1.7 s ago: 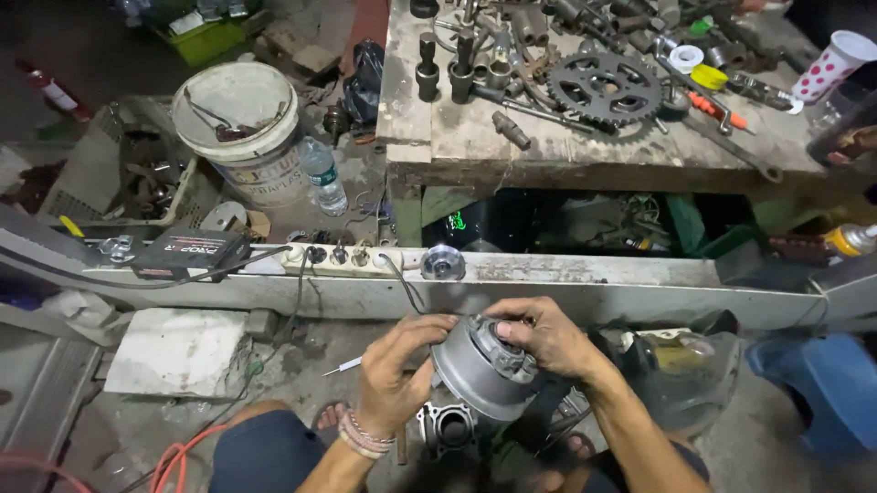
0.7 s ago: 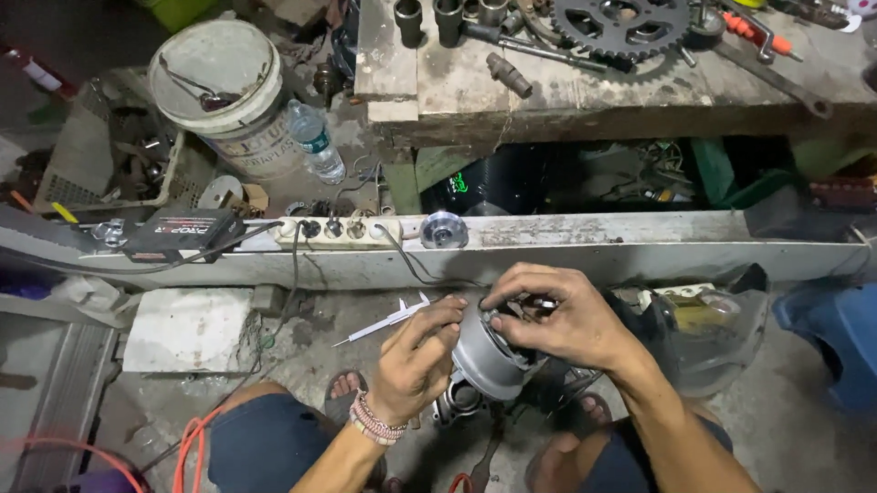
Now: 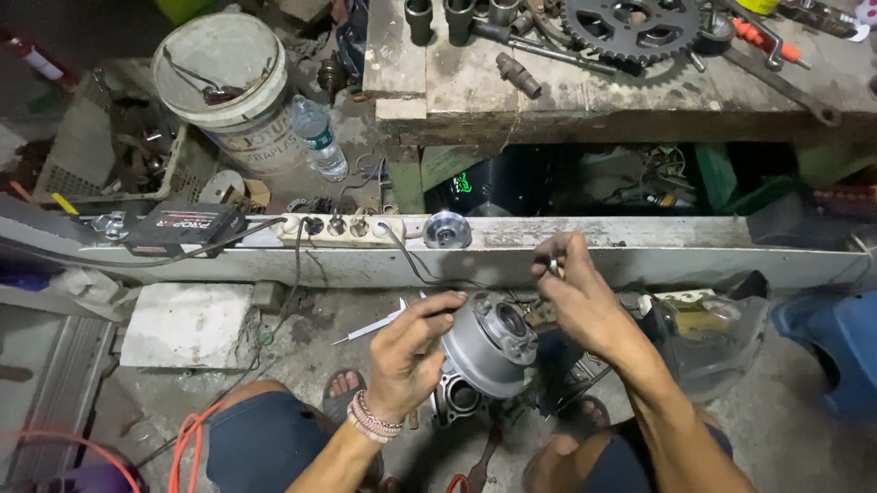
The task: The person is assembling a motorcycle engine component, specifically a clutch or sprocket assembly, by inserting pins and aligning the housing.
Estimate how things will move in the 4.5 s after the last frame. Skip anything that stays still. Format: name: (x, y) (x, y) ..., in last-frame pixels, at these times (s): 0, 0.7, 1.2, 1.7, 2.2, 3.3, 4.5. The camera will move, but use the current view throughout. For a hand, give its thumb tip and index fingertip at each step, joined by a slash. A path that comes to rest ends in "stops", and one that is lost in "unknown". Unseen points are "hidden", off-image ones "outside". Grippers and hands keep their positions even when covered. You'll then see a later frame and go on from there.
silver round sprocket hub assembly: (488, 344) (365, 341) (378, 311) (389, 321) (400, 318) (403, 297) (395, 300)
small steel wrench: (552, 267) (495, 304) (497, 310) (503, 312) (503, 313) (491, 302) (492, 308)
left hand: (451, 334)/(449, 327) (419, 314)/(406, 289) (404, 307)/(400, 291) (412, 306)/(412, 290) (435, 304)/(438, 286) (414, 341)/(436, 315) (413, 329)/(447, 319)
right hand: (547, 279)/(543, 257) (481, 318)/(467, 283) (480, 323)/(474, 284) (478, 330)/(476, 288) (478, 335)/(476, 294) (470, 312)/(465, 289) (473, 320)/(462, 286)

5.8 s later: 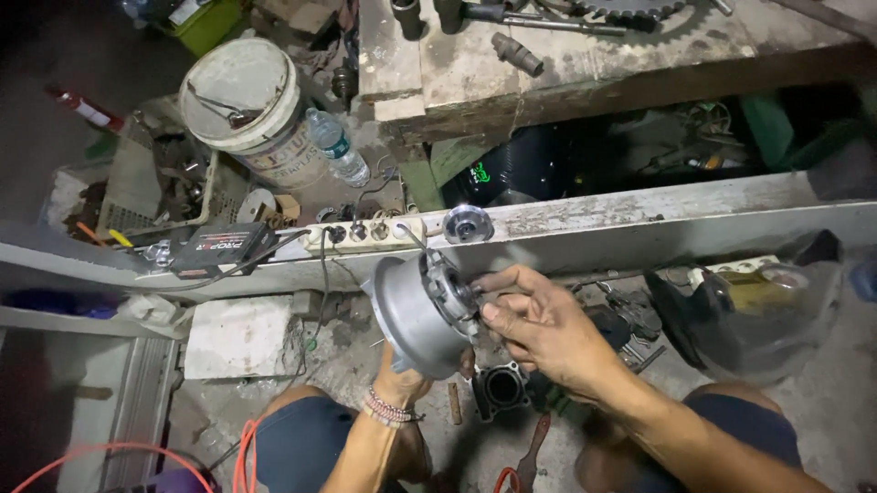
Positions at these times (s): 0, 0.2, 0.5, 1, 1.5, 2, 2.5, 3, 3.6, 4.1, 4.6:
silver round sprocket hub assembly: (423, 314) (425, 309) (420, 311) (429, 307) (438, 297) (438, 299) (437, 297) (435, 303) (446, 336) (464, 304) (452, 292)
small steel wrench: (502, 297) (506, 296) (513, 299) (523, 298) (534, 287) (530, 287) (518, 296) (519, 300) (529, 320) (528, 282) (521, 277)
left hand: (451, 323)/(464, 329) (443, 327)/(462, 331) (440, 325)/(467, 327) (442, 320)/(480, 324) (458, 308)/(487, 307) (450, 313)/(481, 310) (450, 314)/(474, 318) (454, 322)/(471, 332) (430, 276)/(449, 250) (449, 293)/(471, 278) (449, 291)/(445, 277)
right hand: (487, 307)/(485, 288) (490, 309)/(480, 285) (488, 318)/(480, 285) (485, 302)/(476, 288) (487, 291)/(484, 279) (487, 290)/(482, 276) (487, 298)/(486, 283) (485, 297)/(483, 287) (482, 308)/(474, 298) (493, 276)/(490, 266) (499, 281)/(492, 246)

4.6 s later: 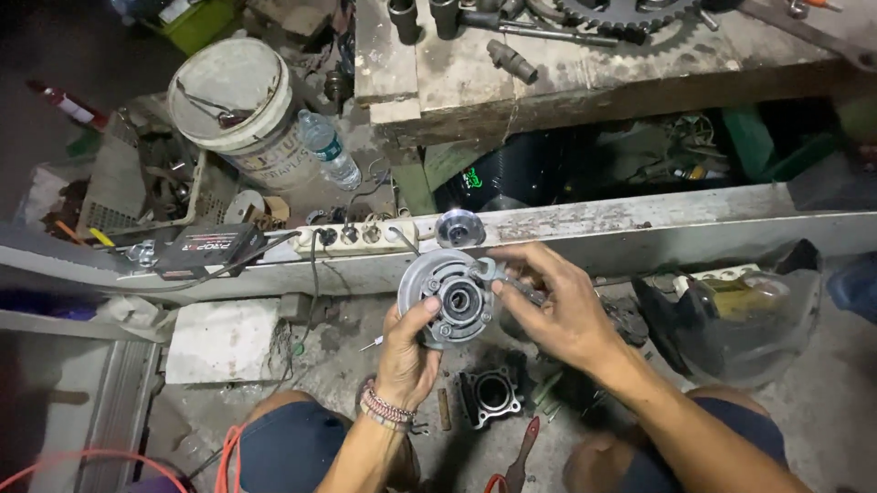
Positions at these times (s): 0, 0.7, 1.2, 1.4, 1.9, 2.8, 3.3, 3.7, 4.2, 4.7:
silver round sprocket hub assembly: (445, 297) (446, 306) (448, 343) (447, 361) (455, 332) (476, 324) (480, 325) (472, 322) stops
small steel wrench: (515, 283) (519, 295) (522, 349) (517, 361) (508, 335) (540, 302) (538, 300) (535, 316) (537, 295) (543, 292)
left hand: (443, 296)/(439, 282) (434, 307)/(431, 282) (441, 323)/(450, 304) (440, 336)/(452, 315) (458, 307)/(447, 307) (491, 338)/(469, 313) (498, 343)/(476, 314) (491, 337)/(465, 310) stops
right hand: (493, 287)/(487, 251) (500, 302)/(488, 281) (503, 354)/(492, 352) (507, 369)/(492, 358) (509, 345)/(498, 329) (510, 325)/(515, 330) (508, 327)/(518, 329) (512, 322)/(515, 323) (508, 311)/(514, 322) (506, 306)/(511, 310)

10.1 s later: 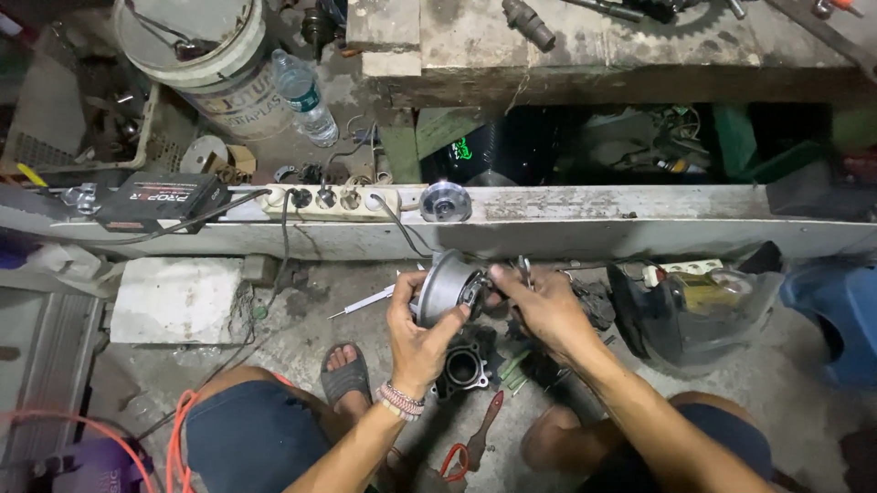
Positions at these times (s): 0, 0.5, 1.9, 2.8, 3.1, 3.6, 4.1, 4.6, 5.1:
silver round sprocket hub assembly: (451, 290) (448, 289) (471, 309) (451, 303) (462, 305) stops
small steel wrench: (525, 273) (532, 269) hidden (529, 281) (516, 293) (505, 297) (506, 293) (506, 296) (525, 287)
left hand: (470, 309)/(443, 281) (466, 305)/(440, 279) (450, 306)/(464, 273) (448, 296)/(442, 282) (463, 302)/(455, 291) (464, 299)/(456, 294) (460, 289)/(446, 281) (462, 293)/(460, 290) (451, 284)/(454, 283)
right hand: (501, 280)/(505, 297) (508, 280)/(495, 269) (497, 258)/(484, 281) (479, 283)/(484, 263) (473, 299)/(475, 288) (476, 313)/(478, 295) (475, 302)/(478, 297) (475, 309)/(472, 286) (517, 264)/(501, 268)

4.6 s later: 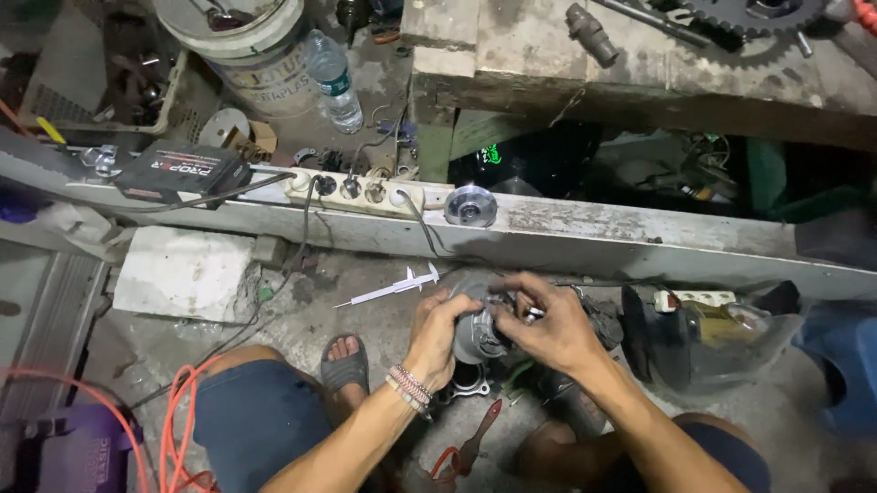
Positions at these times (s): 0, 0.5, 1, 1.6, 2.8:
silver round sprocket hub assembly: (478, 318) (482, 316) (478, 316) (487, 320) (496, 350)
small steel wrench: (528, 311) (549, 304) (556, 296) (567, 294) hidden
left hand: (483, 303)/(479, 298) (474, 292)/(476, 291) (462, 282)/(470, 275) (475, 284)/(480, 291) (493, 309)/(500, 310)
right hand: (494, 320)/(494, 296) (543, 280)/(526, 281) (507, 301)/(511, 282) (526, 290)/(526, 298) (495, 310)/(490, 313)

